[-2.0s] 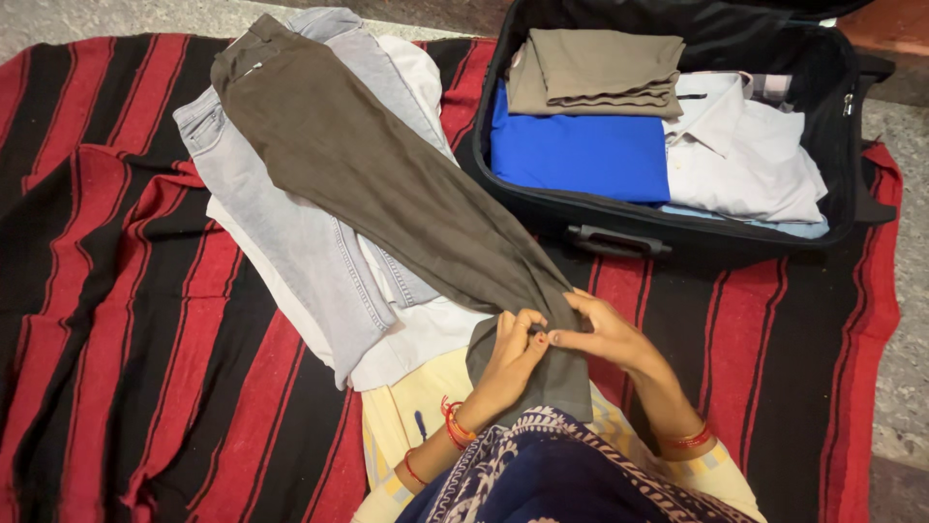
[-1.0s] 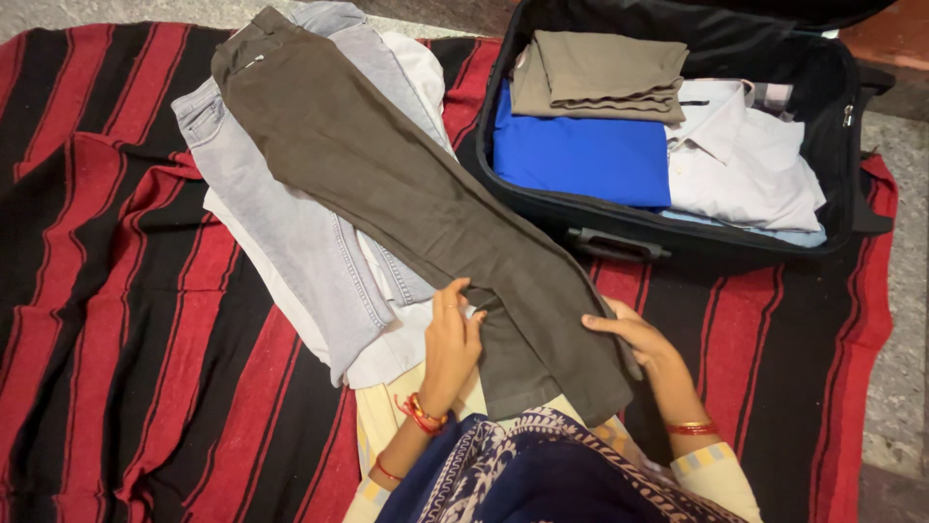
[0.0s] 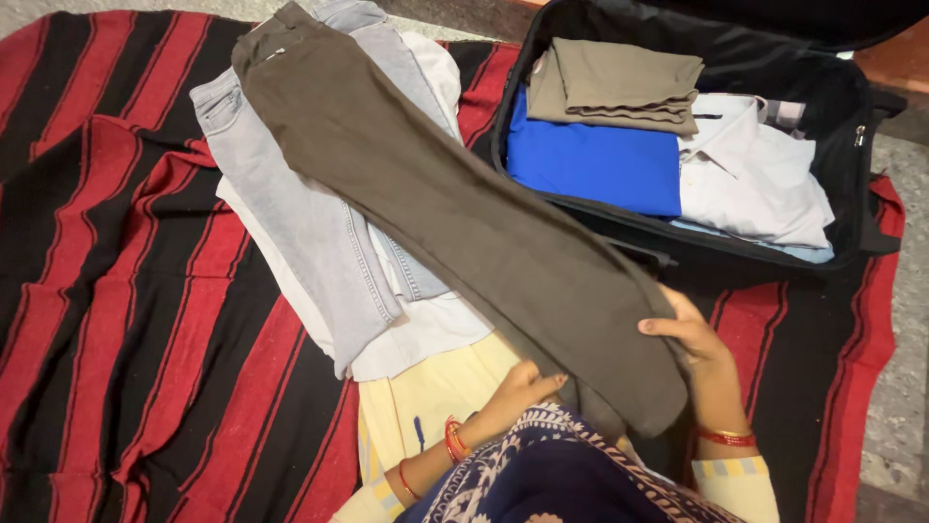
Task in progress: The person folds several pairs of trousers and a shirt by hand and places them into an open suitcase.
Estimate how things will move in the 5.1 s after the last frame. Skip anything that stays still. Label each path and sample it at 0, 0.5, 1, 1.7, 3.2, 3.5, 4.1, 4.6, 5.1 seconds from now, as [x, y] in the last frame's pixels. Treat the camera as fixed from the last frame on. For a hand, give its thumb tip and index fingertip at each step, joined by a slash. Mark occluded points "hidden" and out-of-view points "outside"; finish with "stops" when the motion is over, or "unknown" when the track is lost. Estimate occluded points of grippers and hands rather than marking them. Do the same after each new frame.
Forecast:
dark olive trousers: [436, 203] [422, 196] [417, 197] [410, 195] [415, 195] [416, 196] [419, 213] [418, 213] [361, 159]
left hand: [560, 380]/[555, 385] [470, 273]/[469, 255] [421, 255]/[429, 222] [396, 250]/[406, 239] [484, 251]/[478, 206] [490, 266]/[488, 221] [539, 414]/[558, 369] [544, 373]/[547, 363] [357, 211]/[360, 188]
right hand: [642, 328]/[630, 288] [589, 325]/[596, 302] [552, 347]/[554, 337] [592, 351]/[581, 334] [563, 318]/[580, 295] [576, 340]/[592, 304] [596, 363]/[589, 342] [634, 342]/[640, 300] [486, 137]/[471, 115]

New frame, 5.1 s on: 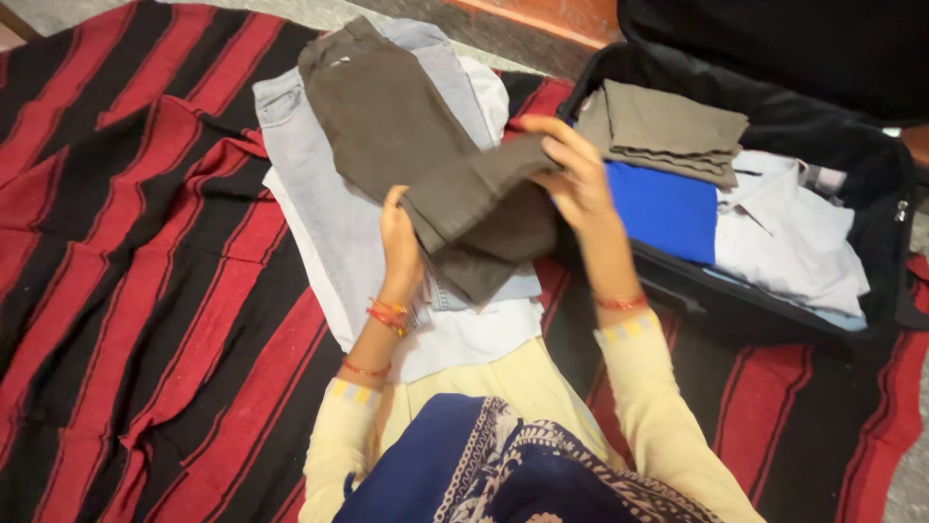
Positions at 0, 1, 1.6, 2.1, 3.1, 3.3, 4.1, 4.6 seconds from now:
dark olive trousers: [428, 163] [424, 144] [418, 167] [417, 198] [419, 206] [416, 199] [419, 209] [426, 215]
left hand: [413, 211]/[419, 190] [472, 260]/[458, 263] [429, 304]/[422, 293] [433, 364]/[425, 358] [459, 177]/[453, 169] [464, 190]/[450, 173] [438, 200]/[426, 178] [427, 213]/[449, 179]
right hand: [551, 156]/[538, 135] [530, 250]/[540, 229] [529, 268]/[531, 264] [543, 314]/[549, 310] [508, 288]/[519, 266] [508, 288]/[523, 265] [512, 301]/[523, 276] [518, 332]/[505, 291]

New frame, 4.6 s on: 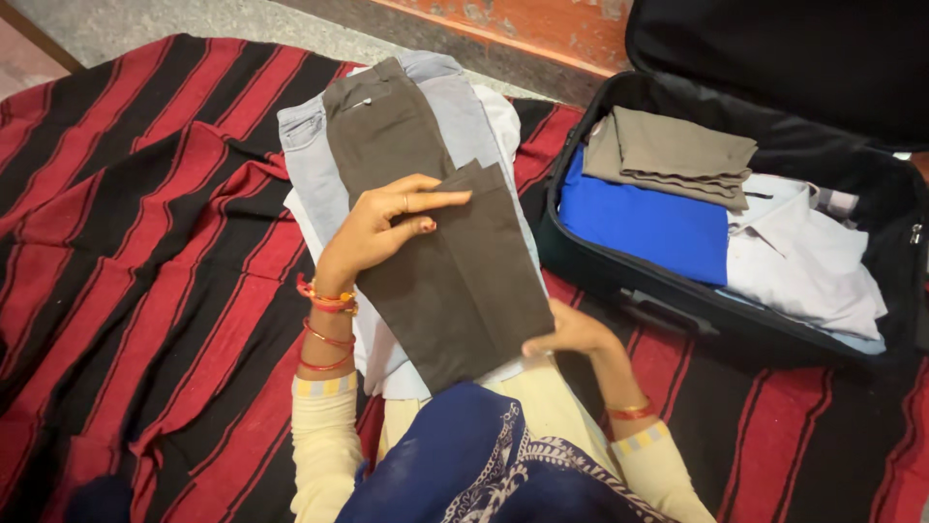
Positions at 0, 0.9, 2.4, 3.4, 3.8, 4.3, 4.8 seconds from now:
dark olive trousers: [433, 232] [431, 231] [439, 284] [446, 286] [446, 287] [439, 282] [439, 280]
left hand: [432, 230]/[454, 196] [429, 241]/[415, 231] [435, 459]/[485, 416] [424, 346]/[402, 319] [408, 337]/[398, 332] [408, 313]/[380, 292] [470, 345]/[447, 299]
right hand: [524, 348]/[511, 307] [527, 323]/[524, 315] [572, 379]/[566, 370] [493, 290]/[495, 279] [489, 300]/[486, 278] [496, 277]/[506, 250] [465, 335]/[459, 290]

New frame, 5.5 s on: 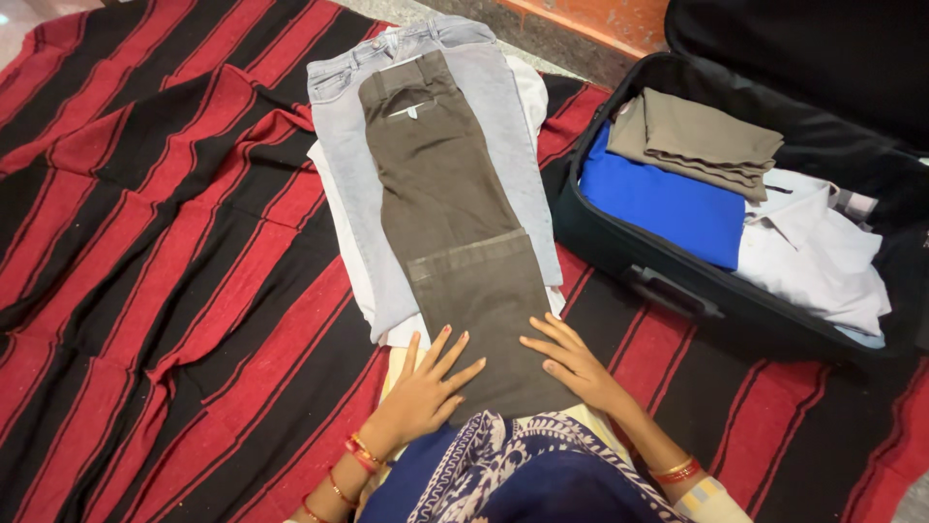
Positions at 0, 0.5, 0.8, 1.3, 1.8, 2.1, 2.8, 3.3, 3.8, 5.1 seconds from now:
dark olive trousers: [462, 240] [464, 239] [457, 237] [458, 230] [448, 192] [443, 182] [436, 181] [437, 176] [438, 180] [445, 189]
left hand: [461, 402]/[483, 359] [457, 393]/[494, 349] [459, 407]/[496, 348] [482, 391]/[501, 354] [404, 239]/[414, 237] [419, 250]/[398, 220] [437, 225]/[414, 187] [460, 232]/[424, 187] [455, 278]/[440, 242] [465, 312]/[442, 260]
right hand: [544, 364]/[524, 340] [577, 347]/[540, 329] [556, 328]/[525, 318] [546, 313]/[518, 310] [519, 239]/[525, 237] [515, 237]/[517, 214] [479, 213]/[472, 182] [454, 215]/[471, 179] [486, 250]/[501, 213] [538, 260]/[516, 243]

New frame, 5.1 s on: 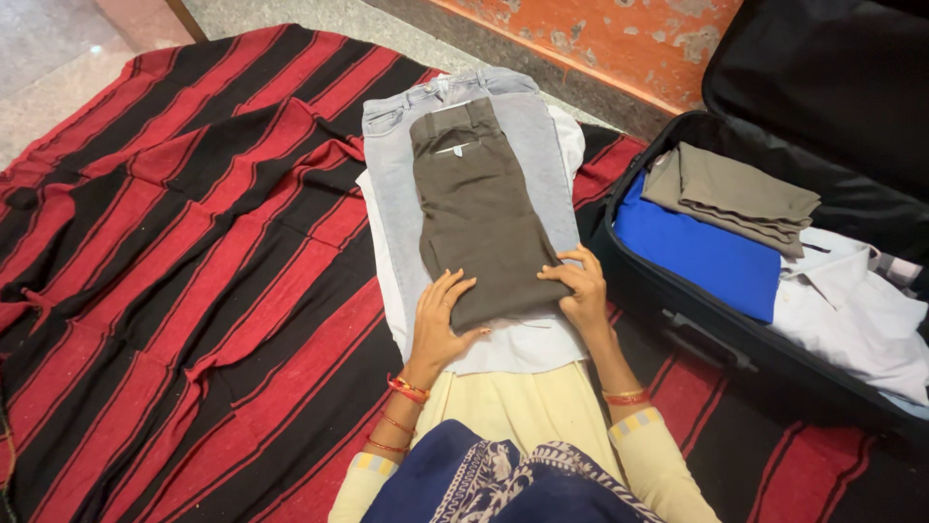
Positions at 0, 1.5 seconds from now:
dark olive trousers: [480, 215] [495, 286]
left hand: [489, 333]/[472, 281] [481, 212]/[458, 164]
right hand: [564, 290]/[544, 271] [489, 352]/[483, 301]

